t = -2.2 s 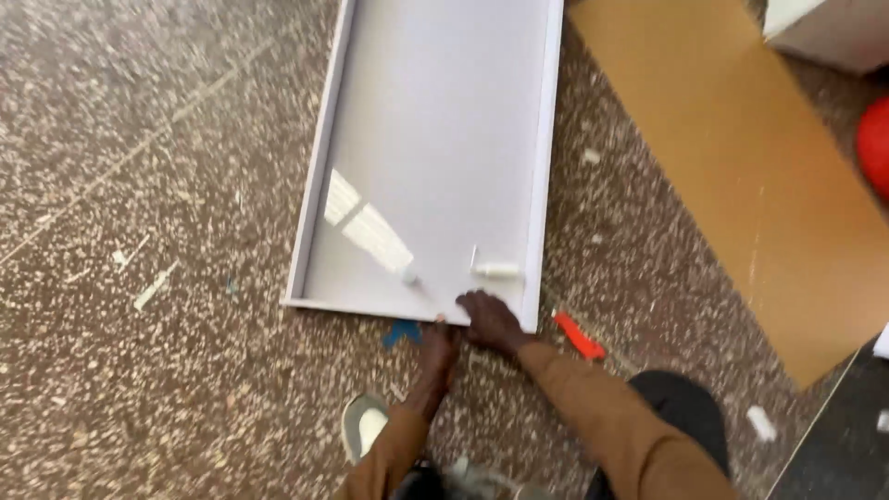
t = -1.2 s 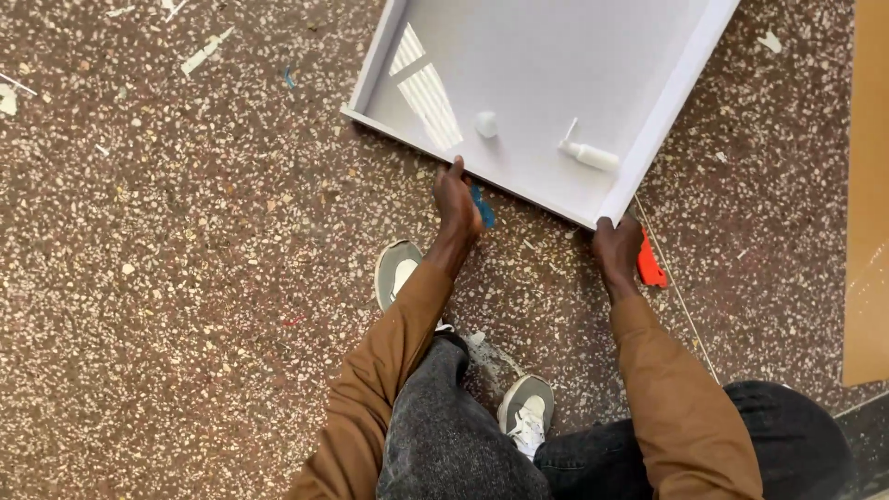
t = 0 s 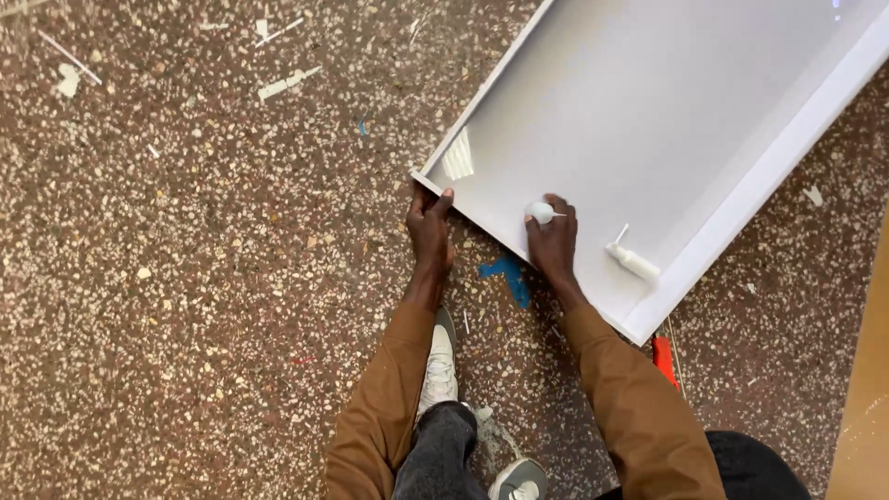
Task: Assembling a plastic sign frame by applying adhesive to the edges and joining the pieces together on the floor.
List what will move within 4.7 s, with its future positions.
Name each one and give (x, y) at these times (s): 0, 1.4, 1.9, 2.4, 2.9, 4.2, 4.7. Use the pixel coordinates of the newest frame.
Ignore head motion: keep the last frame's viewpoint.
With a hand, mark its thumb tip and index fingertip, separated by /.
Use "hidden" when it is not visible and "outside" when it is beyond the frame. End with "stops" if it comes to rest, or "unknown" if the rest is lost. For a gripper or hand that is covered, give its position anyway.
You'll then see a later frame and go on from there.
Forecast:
translucent white glue bottle: (540, 212) (534, 213) (534, 213) (534, 213) (534, 213) (525, 228) (528, 195)
left hand: (452, 191)/(422, 180) (423, 186)/(424, 186) (422, 183)/(425, 180) (417, 183)/(426, 175) (419, 181)/(432, 175) (454, 200)/(423, 192) (479, 222)/(437, 212)
right hand: (531, 221)/(548, 199) (431, 167)/(419, 157) (425, 165)/(415, 162) (422, 164)/(416, 159) (434, 163)/(423, 158) (515, 233)/(530, 205) (519, 199)/(524, 188)

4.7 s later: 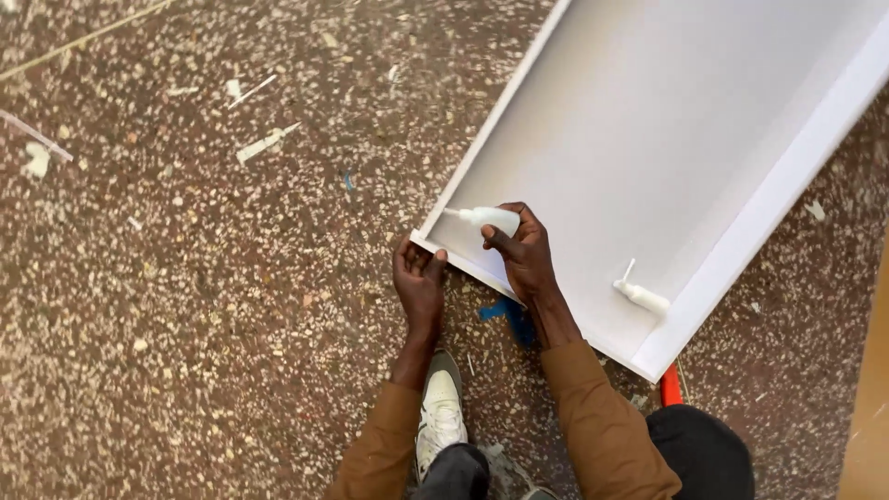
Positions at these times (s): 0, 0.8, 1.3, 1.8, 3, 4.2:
translucent white glue bottle: (493, 219) (481, 205) (526, 187) (523, 184) (523, 184) (441, 222)
left hand: (446, 250)/(405, 240) (450, 248)/(393, 242) (450, 244)/(401, 239) (449, 248)/(404, 240) (444, 238)/(391, 227) (440, 239)/(389, 219)
right hand: (483, 226)/(489, 212) (470, 208)/(488, 197) (510, 193)/(533, 178) (426, 221)/(410, 197) (514, 203)/(551, 177) (425, 226)/(437, 212)

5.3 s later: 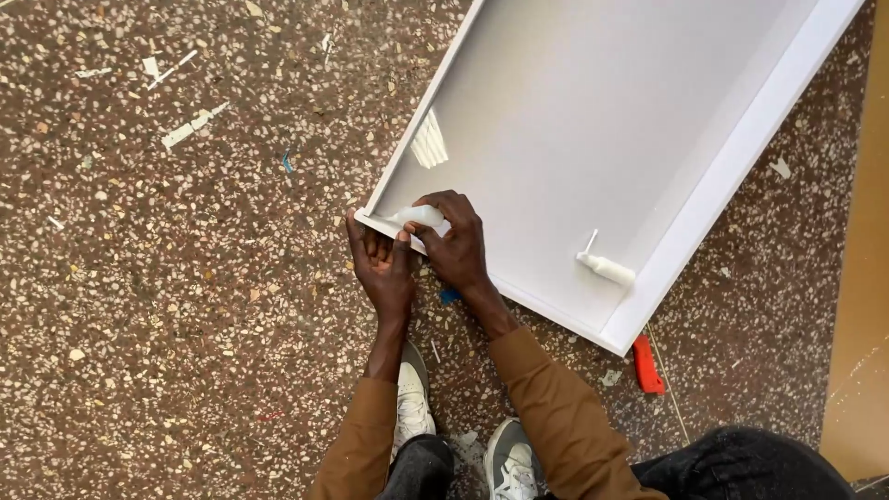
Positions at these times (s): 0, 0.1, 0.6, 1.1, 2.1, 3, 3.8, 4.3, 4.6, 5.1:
translucent white glue bottle: (421, 218) (422, 223) (508, 195) (493, 189) stops
slim white spray bottle with nozzle: (608, 269) (608, 269) (608, 269) (608, 269) (455, 248) (547, 274) stops
left hand: (407, 235)/(347, 217) (408, 235)/(350, 217) (380, 237)/(363, 217) (396, 244)/(353, 230) (371, 250)/(366, 234) (384, 268)/(384, 250) (384, 247)/(402, 266) (381, 225)/(393, 252) (382, 223)/(390, 255) (394, 226)/(390, 253)
right hand: (406, 223)/(416, 207) (405, 223)/(413, 208) (494, 204)/(520, 185) (533, 236)/(542, 188) (435, 220)/(434, 240) (383, 219)/(392, 210) (392, 207)/(395, 203) (387, 200)/(391, 204) (381, 200)/(388, 205) (387, 205)/(391, 206)

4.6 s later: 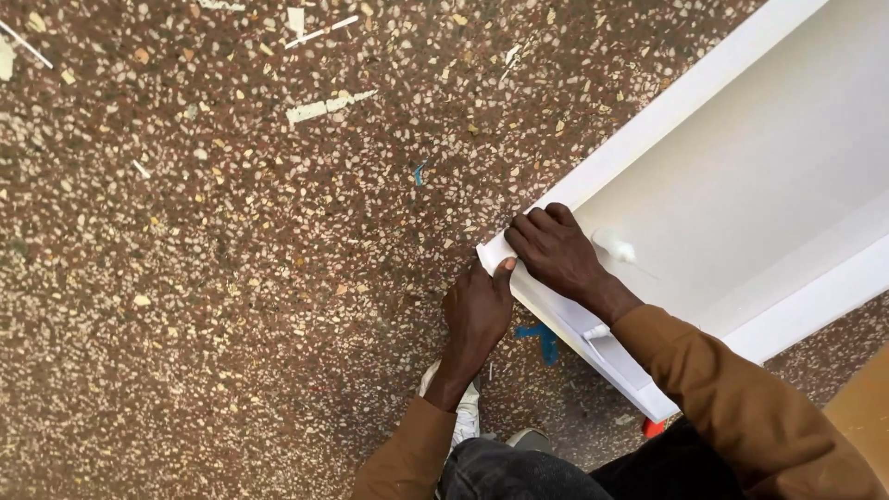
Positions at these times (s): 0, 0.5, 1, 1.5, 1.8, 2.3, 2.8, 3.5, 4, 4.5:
left hand: (507, 258)/(494, 284) (514, 262)/(486, 276) (495, 260)/(473, 281) (498, 277)/(491, 302) (494, 290)/(493, 322) (499, 287)/(497, 274) (508, 300)/(533, 243) (500, 298)/(522, 257) (498, 273)/(518, 259) (501, 276)/(517, 259)
right hand: (515, 234)/(519, 240) (516, 240)/(523, 244) (513, 260)/(518, 252) (566, 218)/(611, 207) (564, 197)/(608, 174) (575, 219)/(633, 185) (573, 221)/(634, 184) (578, 226)/(644, 184) (577, 223)/(641, 182) (586, 215)/(645, 187)

